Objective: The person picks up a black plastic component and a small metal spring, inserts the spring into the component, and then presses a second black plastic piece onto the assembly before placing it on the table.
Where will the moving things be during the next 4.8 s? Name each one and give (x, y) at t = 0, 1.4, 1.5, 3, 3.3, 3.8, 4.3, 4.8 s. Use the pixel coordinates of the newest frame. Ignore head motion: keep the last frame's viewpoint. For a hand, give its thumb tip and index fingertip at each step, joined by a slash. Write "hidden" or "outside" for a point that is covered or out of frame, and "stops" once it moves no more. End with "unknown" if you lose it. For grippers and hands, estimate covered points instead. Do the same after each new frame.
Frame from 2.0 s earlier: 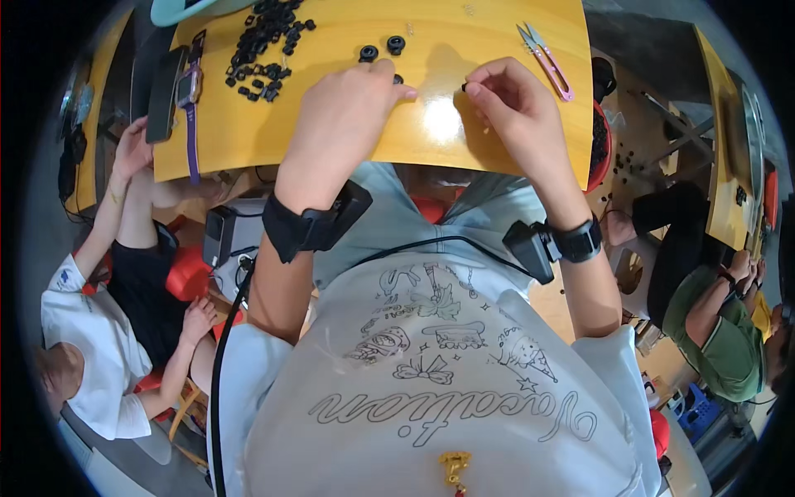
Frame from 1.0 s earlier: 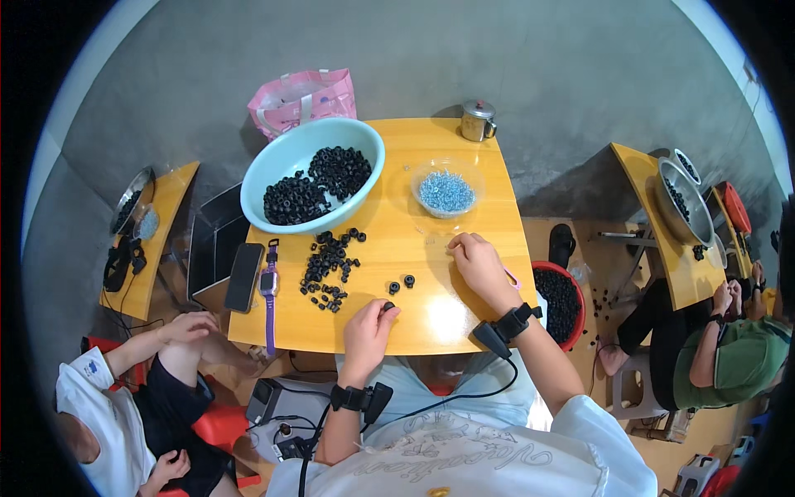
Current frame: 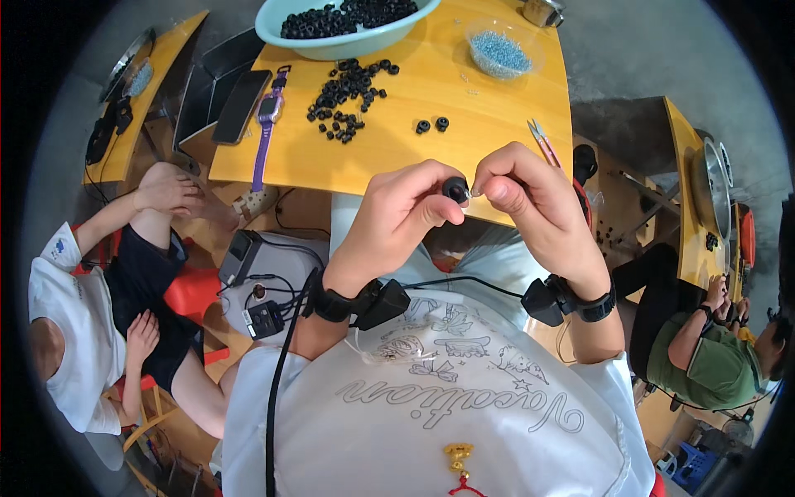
black plastic ring housing: (456, 189) (438, 170) (438, 169) (456, 166) (471, 178) (476, 195) (464, 194) hidden
small black plastic plunger: hidden hidden hidden (503, 151) (495, 177) (489, 202) hidden hidden
small metal spring: (472, 194) (446, 168) (447, 168) (458, 168) (474, 179) hidden hidden hidden
left hand: (466, 205)/(455, 197) (443, 177)/(447, 175) (444, 177)/(448, 175) (453, 170)/(467, 182) (470, 179)/(478, 193) (479, 192)/(475, 211) (450, 169)/(459, 205) (449, 163)/(452, 190)
right hand: (485, 187)/(481, 186) (456, 174)/(455, 162) (456, 173)/(455, 162) (506, 161)/(508, 137) (500, 176)/(492, 163) (494, 200)/(495, 191) (465, 199)/(475, 201) (458, 181)/(474, 186)

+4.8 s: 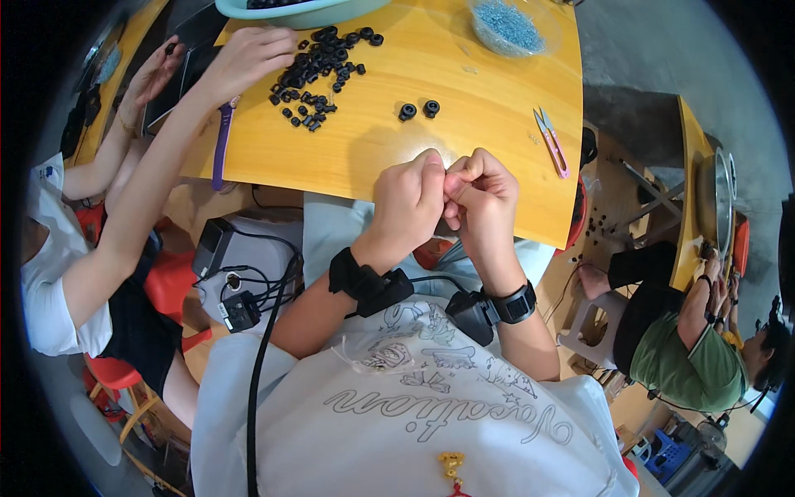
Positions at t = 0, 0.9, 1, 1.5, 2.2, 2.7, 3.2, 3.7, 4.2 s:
black plastic ring housing: hidden hidden hidden (450, 164) (456, 173) (450, 175) (443, 173) (422, 154) (418, 126)
left hand: (434, 156)/(437, 185) (442, 154)/(443, 177) (444, 153)/(446, 176) (437, 149)/(444, 177) (470, 187)/(442, 169) (459, 195)/(442, 171) (446, 189)/(437, 168) (430, 167)/(417, 149) (426, 152)/(416, 109)
right hand: (444, 177)/(463, 186) (447, 170)/(458, 173) (451, 163)/(460, 169) (459, 164)/(465, 163) (471, 167)/(460, 164) (468, 170)/(462, 166) (476, 175)/(464, 173) (482, 172)/(471, 171) (480, 162)/(473, 155)

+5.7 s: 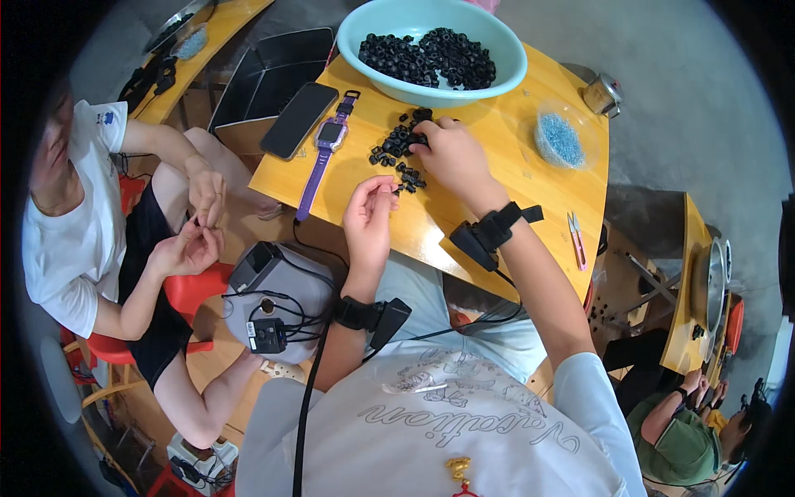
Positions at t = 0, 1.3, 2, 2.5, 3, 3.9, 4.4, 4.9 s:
black plastic ring housing: (419, 139) (403, 223) (456, 239) (474, 259) (468, 247) (479, 241) (482, 245) (486, 248)
small black plastic plunger: hidden hidden hidden hidden hidden (496, 238) (494, 247) (503, 254)
small metal spring: hidden hidden (468, 239) (468, 243) (469, 248) (485, 239) (487, 247) hidden
left hand: (388, 189)/(392, 176) (410, 228)/(406, 217) (462, 255)/(450, 232) (480, 280)/(473, 256) (474, 264)/(470, 234) (483, 254)/(479, 233) (481, 260)/(484, 236) (486, 262)/(487, 238)
right hand: (425, 148)/(425, 133) (430, 183)/(426, 175) (479, 243)/(477, 235) (488, 264)/(489, 256) (462, 264)/(459, 250) (505, 244)/(490, 231) (496, 258)/(492, 235) (505, 263)/(499, 242)

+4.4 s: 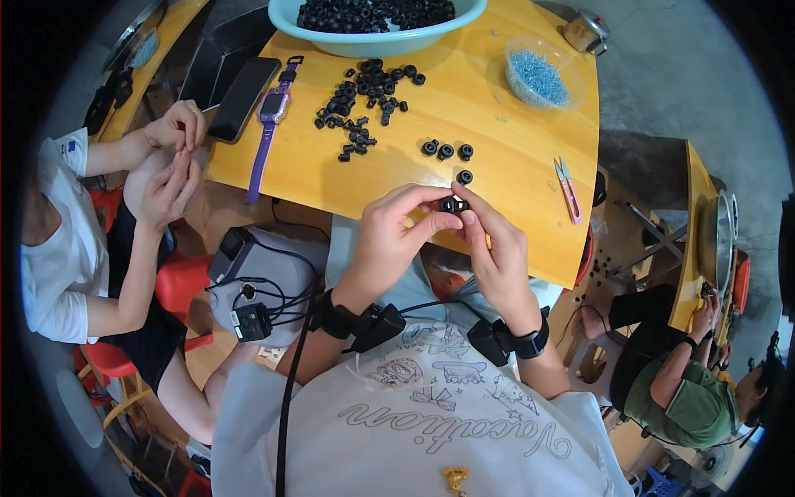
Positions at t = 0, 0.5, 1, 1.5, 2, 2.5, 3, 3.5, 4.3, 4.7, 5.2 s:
black plastic ring housing: (448, 204) (453, 209) (458, 210) (460, 209) (468, 213) (473, 222) (472, 229) (463, 228) (462, 239) (456, 227) (477, 239)
small black plastic plunger: (463, 205) (474, 212) (471, 212) (470, 212) (471, 220) (473, 228) (473, 237) (462, 236) (460, 243) (452, 231) hidden
left hand: (448, 222)/(449, 193) (454, 224)/(453, 195) (455, 222)/(459, 194) (460, 220)/(462, 192) (473, 230)/(476, 200) (470, 240)/(478, 202) (469, 246)/(481, 211) (461, 248)/(471, 210) (464, 259)/(475, 216) (444, 237)/(464, 211) (468, 246)/(482, 223)
right hand: (466, 218)/(460, 191) (478, 222)/(469, 198) (474, 222)/(468, 195) (470, 223)/(467, 193) (474, 229)/(472, 196) (485, 222)/(486, 202) (480, 227)/(488, 208) (470, 234)/(486, 210) (467, 238)/(480, 217) (493, 220)/(487, 208) (452, 260)/(464, 199)

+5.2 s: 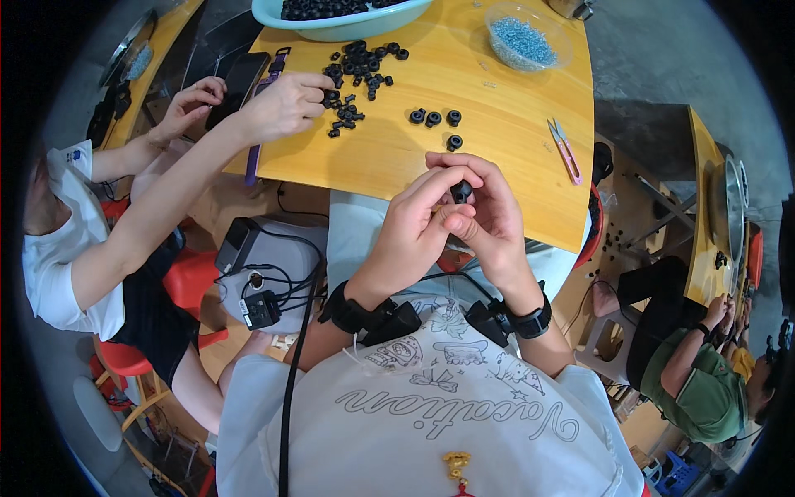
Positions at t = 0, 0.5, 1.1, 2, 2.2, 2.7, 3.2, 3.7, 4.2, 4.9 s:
black plastic ring housing: (461, 191) (463, 188) (431, 142) (419, 141) stops
black plastic ring housing: (401, 53) (401, 53) (401, 53) (401, 55) (409, 58) (399, 133) (414, 146) (372, 139) (399, 144) (392, 151)
small metal spring: hidden hidden hidden hidden hidden hidden hidden hidden (418, 156) (389, 148)
left hand: (460, 208)/(472, 183) (465, 201)/(474, 183) (439, 154)/(438, 125) (414, 175)/(398, 163) (403, 165)/(393, 159) (408, 144)/(410, 125) (407, 151)/(429, 141) (363, 142)/(390, 141) (385, 144)/(417, 148) (384, 147)/(407, 162)
right hand: (442, 220)/(450, 158) (450, 207)/(454, 163) (483, 171)/(499, 132) (406, 64)/(406, 48) (415, 67)/(413, 49) (422, 147)/(399, 107) (431, 160)/(428, 127) (502, 90)/(501, 80) (437, 157)/(438, 147) (421, 139)/(423, 136)

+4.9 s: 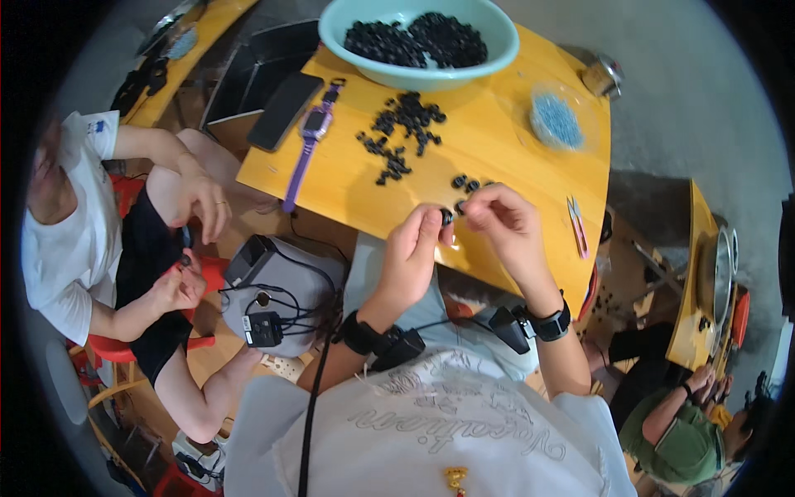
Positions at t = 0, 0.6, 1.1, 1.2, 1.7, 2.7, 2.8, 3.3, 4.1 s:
black plastic ring housing: (445, 216) (408, 200) (434, 205) (441, 210) (459, 219) (473, 231) (474, 231) (475, 244) (467, 261)
small black plastic plunger: hidden hidden hidden (465, 208) (494, 219) hidden hidden hidden hidden
small metal spring: (438, 210) (417, 200) (440, 205) hidden hidden hidden hidden hidden hidden
left hand: (433, 209)/(448, 224) (399, 194)/(425, 209) (422, 197)/(445, 210) (430, 201)/(449, 213) (452, 210)/(468, 223) (475, 238)/(469, 223) (477, 239)/(471, 221) (494, 258)/(464, 230) (472, 280)/(448, 254)
right hand: (466, 207)/(467, 203) (436, 156)/(436, 148) (470, 214)/(473, 201) (483, 213)/(476, 194) (502, 221)/(494, 211) (495, 232)/(490, 233) (496, 232)/(490, 234) (495, 241)/(494, 239) (475, 256)/(478, 255)

